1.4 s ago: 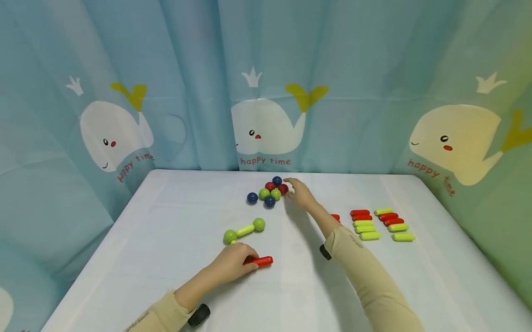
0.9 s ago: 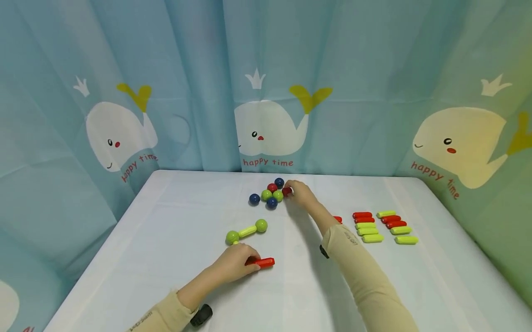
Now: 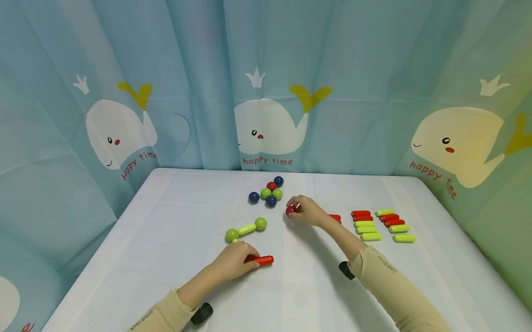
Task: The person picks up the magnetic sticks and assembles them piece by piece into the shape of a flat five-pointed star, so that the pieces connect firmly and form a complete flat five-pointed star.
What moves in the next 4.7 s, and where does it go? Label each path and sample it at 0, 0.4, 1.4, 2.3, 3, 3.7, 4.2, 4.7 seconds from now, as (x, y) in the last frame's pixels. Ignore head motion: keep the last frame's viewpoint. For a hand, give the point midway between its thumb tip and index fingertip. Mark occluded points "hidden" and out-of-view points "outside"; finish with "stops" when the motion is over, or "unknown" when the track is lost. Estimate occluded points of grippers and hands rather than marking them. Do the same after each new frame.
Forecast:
red magnetic ball: (292, 210) (291, 224) (285, 254) (280, 259) (278, 269) (267, 273) stops
red magnetic stick: hidden (332, 224) (332, 224) (332, 224) (330, 223) (331, 227) (326, 229) (308, 236)
left hand: (269, 263) (269, 263) (270, 263) (269, 264) (266, 268) (258, 267) (278, 270) (279, 275)
right hand: (299, 211) (299, 225) (294, 255) (298, 255) (339, 226) (343, 228) (339, 232) (321, 240)

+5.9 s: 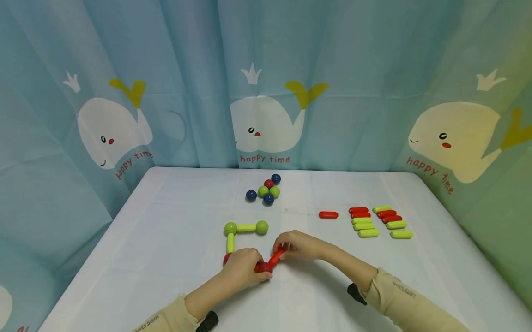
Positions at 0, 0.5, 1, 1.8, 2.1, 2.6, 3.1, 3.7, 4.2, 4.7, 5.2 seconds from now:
blue magnetic ball: (269, 199) (269, 199) (269, 199) (267, 199) (268, 198) (275, 206) (280, 218) (287, 239) (287, 245) stops
left hand: (277, 274) (276, 276) (277, 275) (277, 275) (277, 275) (277, 275) (277, 275) (277, 275) (277, 275) (268, 250) (248, 225)
right hand: (288, 257) (288, 256) (283, 230) (281, 199) (279, 200) (282, 208) (288, 216) (294, 238) (295, 243) (307, 233) (330, 215)

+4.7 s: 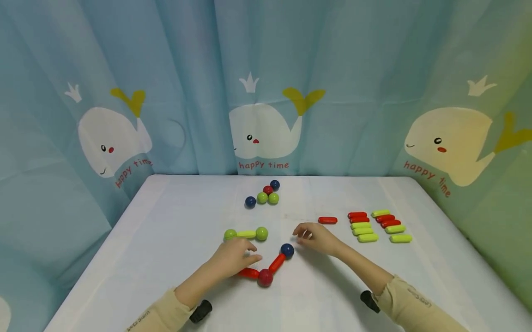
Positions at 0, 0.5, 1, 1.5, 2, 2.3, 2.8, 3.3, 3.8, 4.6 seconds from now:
magnetic stick and ball assembly: (254, 254) (254, 254) (254, 253) (254, 252) (255, 251) (255, 251) (256, 250) (262, 245) (269, 243) (269, 240)
red magnetic ball: (264, 278) (264, 278) (264, 278) (265, 277) (265, 277) (265, 277) (267, 276) (276, 268) (282, 266) (284, 263)
red magnetic stick: (277, 263) (277, 263) (277, 263) (277, 262) (277, 263) (277, 263) (278, 262) (284, 253) (289, 251) (289, 248)
blue magnetic ball: (287, 251) (287, 251) (287, 251) (287, 250) (288, 249) (287, 249) (287, 249) (290, 242) (296, 240) (293, 233)
red magnetic stick: (327, 219) (326, 219) (325, 220) (312, 218) (283, 227) (276, 232) (277, 235) (278, 228) (282, 228) (282, 224)
left hand: (268, 256) (247, 231) (245, 234) (245, 233) (246, 233) (246, 233) (248, 233) (254, 230) (258, 240) (259, 239)
right hand: (306, 238) (329, 220) (334, 220) (320, 220) (291, 224) (284, 229) (284, 233) (285, 226) (293, 229) (296, 232)

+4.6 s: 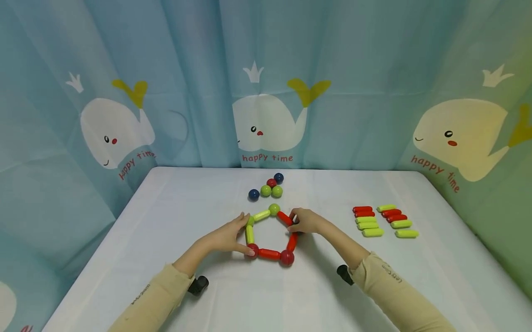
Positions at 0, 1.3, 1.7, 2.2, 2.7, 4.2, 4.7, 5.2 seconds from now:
magnetic stick and ball assembly: (273, 234) (270, 233) (269, 232) (267, 230) (263, 229) stops
red magnetic ball: (287, 257) (284, 255) (284, 255) (282, 252) stops
red magnetic stick: (293, 243) (290, 240) (289, 240) (287, 237) (283, 235) stops
blue magnetic ball: (297, 227) (295, 223) (293, 224) (291, 221) (286, 221) stops
red magnetic stick: (285, 219) (282, 217) (282, 217) (279, 215) (274, 214) stops
right hand: (299, 226) (300, 226) (300, 226) (297, 221) (307, 219) (378, 225) (385, 232) (385, 231)

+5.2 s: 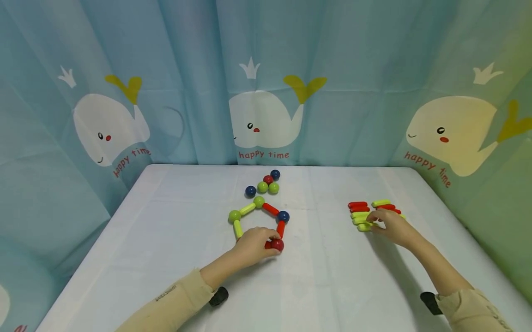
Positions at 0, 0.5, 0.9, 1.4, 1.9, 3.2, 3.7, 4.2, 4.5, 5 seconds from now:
red magnetic ball: (277, 245) (277, 246) (268, 255) (241, 249) hidden (239, 248) (262, 263) (273, 252) stops
red magnetic stick: (280, 230) (281, 230) (279, 241) (259, 248) (264, 248) (257, 246) (275, 250) (277, 236) stops
blue magnetic ball: (283, 217) (283, 218) (287, 229) (277, 248) (275, 247) (274, 247) (286, 239) (281, 222) stops
red magnetic stick: (271, 209) (271, 210) (277, 218) (282, 233) (281, 233) (278, 232) (279, 225) (269, 214) stops
red magnetic stick: (357, 205) (357, 205) (356, 204) (354, 203) (350, 200) (328, 214) (307, 229) (290, 245) stops
left hand: (290, 247) (290, 247) (282, 258) (254, 253) (282, 248) (252, 248) (265, 262) (276, 253) (282, 252) (282, 253)
right hand: (379, 226) (373, 210) (369, 206) (363, 206) (357, 206) (335, 216) (314, 233) (298, 248) (298, 248) (334, 218)

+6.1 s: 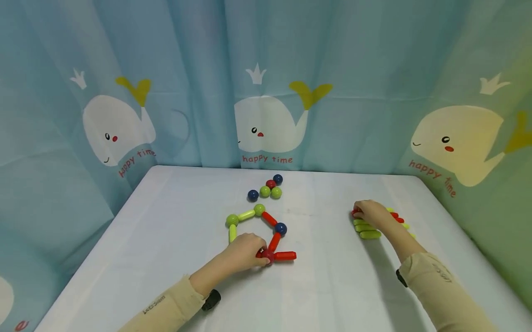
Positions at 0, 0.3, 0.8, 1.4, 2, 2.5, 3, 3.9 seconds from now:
red magnetic stick: (357, 213) (347, 206) (326, 213) (297, 230) (293, 236) stops
right hand: (365, 215) (356, 209) (335, 215) (304, 233) (298, 233) (298, 233) (299, 216) (289, 180)

